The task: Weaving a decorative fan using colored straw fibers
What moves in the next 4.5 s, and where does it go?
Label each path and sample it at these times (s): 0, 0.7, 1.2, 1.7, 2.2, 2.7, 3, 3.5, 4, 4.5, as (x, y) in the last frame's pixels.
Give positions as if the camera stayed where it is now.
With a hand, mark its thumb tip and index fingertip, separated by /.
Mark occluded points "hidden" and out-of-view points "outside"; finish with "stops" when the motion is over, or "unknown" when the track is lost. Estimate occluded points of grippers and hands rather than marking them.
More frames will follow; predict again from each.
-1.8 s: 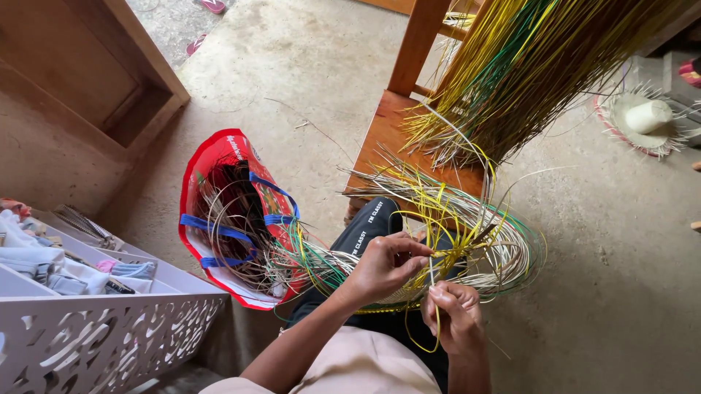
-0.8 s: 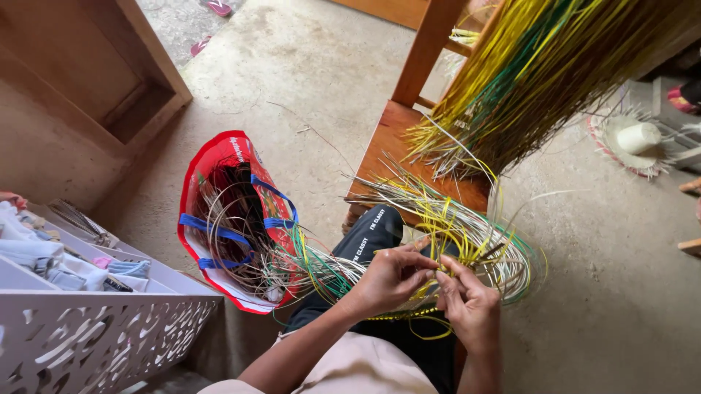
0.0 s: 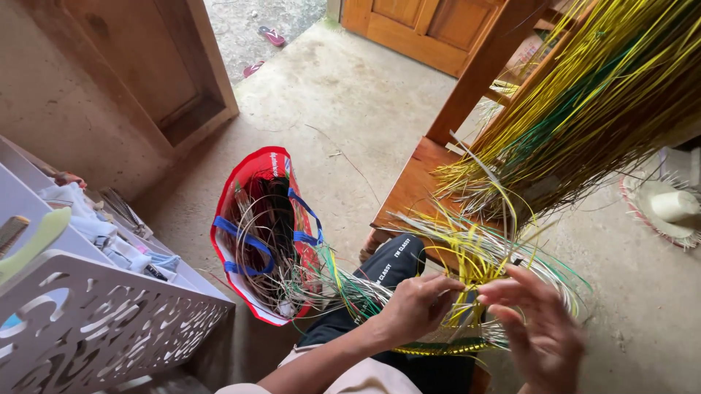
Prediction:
partly woven yellow, green and white straw fan: (455, 321) (451, 319) (453, 316) (454, 320) (450, 316) (439, 326) (413, 318) (419, 307) (448, 285) (599, 329)
left hand: (450, 297)/(459, 289) (450, 287)/(447, 283) (444, 286)/(449, 277) (441, 287)/(456, 268) (448, 287)/(444, 280) (436, 297)/(436, 309) (402, 251)/(403, 262) (362, 236)/(363, 240) (390, 334)/(395, 333) (427, 201)/(433, 202)
right hand: (494, 313)/(513, 272) (465, 292)/(467, 291) (486, 287)/(486, 278) (493, 291)/(482, 292) (479, 280)/(468, 291) (442, 273)/(434, 279) (414, 283)/(419, 248) (463, 323)/(474, 322) (498, 319)/(501, 314) outside

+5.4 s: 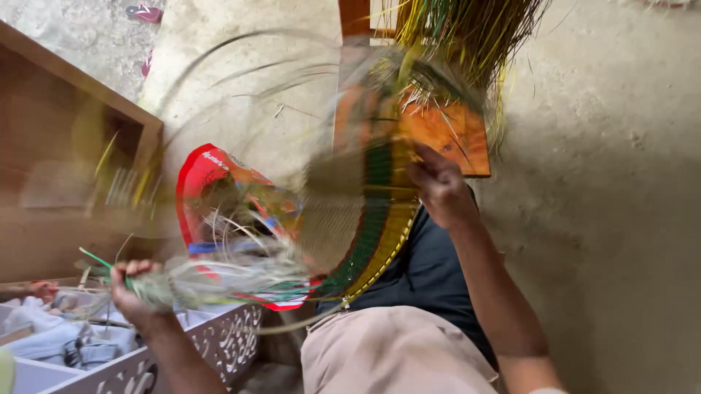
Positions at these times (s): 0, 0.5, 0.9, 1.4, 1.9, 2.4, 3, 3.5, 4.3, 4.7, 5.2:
partly woven yellow, green and white straw fan: (350, 213) (418, 236) (441, 240) (439, 241) (434, 245) (435, 246) (434, 246) (432, 250) (424, 247) stops
left hand: (113, 265)/(120, 268) (156, 288)/(164, 281) (177, 243)/(182, 260) (401, 224)/(403, 221) (401, 210)/(400, 203) (411, 216)/(407, 216) (410, 216)/(407, 213) (418, 210)/(413, 210) (408, 202)/(407, 210) (404, 212)/(404, 207) (413, 210)/(407, 202)
right hand: (409, 173)/(403, 143) (459, 216)/(457, 200) (485, 218)/(485, 203) (472, 217)/(477, 200) (455, 195)/(456, 200) (457, 207)/(451, 194) (456, 199)/(451, 193) (444, 208)/(440, 201) (403, 215)/(415, 207) (550, 215)/(536, 229) (585, 304)/(633, 330)

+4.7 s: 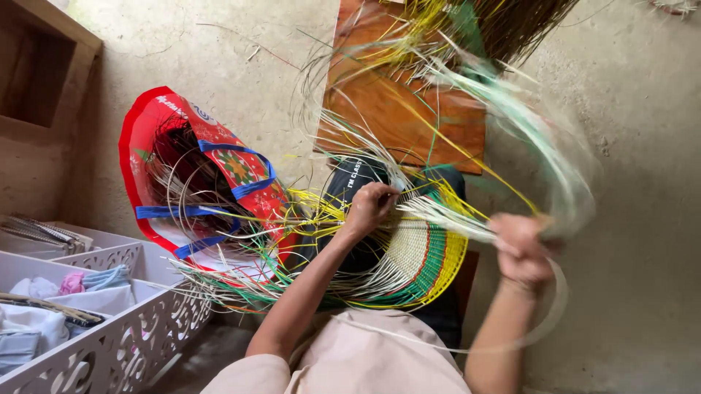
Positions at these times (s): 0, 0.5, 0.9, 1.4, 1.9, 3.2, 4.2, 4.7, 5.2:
partly woven yellow, green and white straw fan: (416, 239) (417, 240) (413, 233) (410, 229) (416, 232) (420, 237) (430, 242) (419, 249) (421, 251)
left hand: (396, 199)/(396, 193) (406, 200)/(402, 190) (375, 193)/(376, 183) (369, 191)/(371, 191) (386, 193)/(383, 194) (400, 210)/(395, 212) (378, 230)/(374, 235) (326, 256)/(328, 261) (328, 263)/(328, 267)
right hand: (558, 238)/(537, 248) (545, 300)/(580, 326) (446, 198)/(446, 187) (399, 185)/(395, 181) (401, 190)/(399, 192) (389, 189)/(393, 187) (391, 222)/(391, 207) (386, 232)/(389, 222) (332, 272)/(328, 253)

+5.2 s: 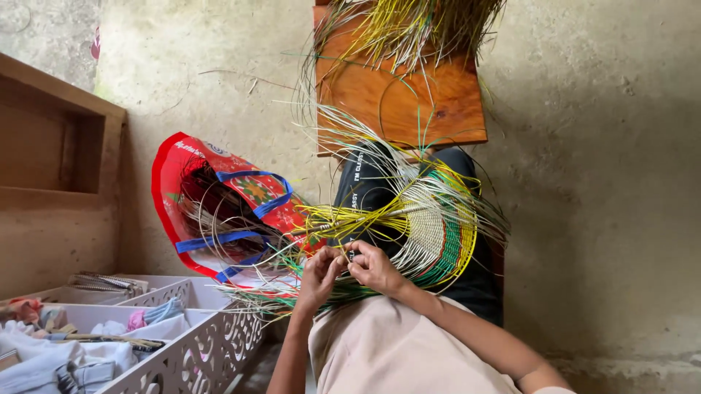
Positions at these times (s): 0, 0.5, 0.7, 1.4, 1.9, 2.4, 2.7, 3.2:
partly woven yellow, green and white straw fan: (429, 228) (432, 226) (432, 225) (438, 216) (431, 178) (436, 191) (435, 202) (437, 217)
left hand: (343, 258)/(345, 261) (345, 261)/(349, 265) (354, 259)/(359, 263) (348, 233)/(333, 236) (344, 218)/(327, 218) (350, 222)/(332, 223) (355, 217)/(338, 219) (345, 247)/(341, 243)
right hand: (350, 266)/(343, 250) (354, 258)/(342, 253) (355, 261)/(343, 259) (357, 251)/(366, 257) (358, 243)/(366, 252) (388, 225)/(389, 230) (375, 249)/(376, 253) (355, 270)/(353, 266)

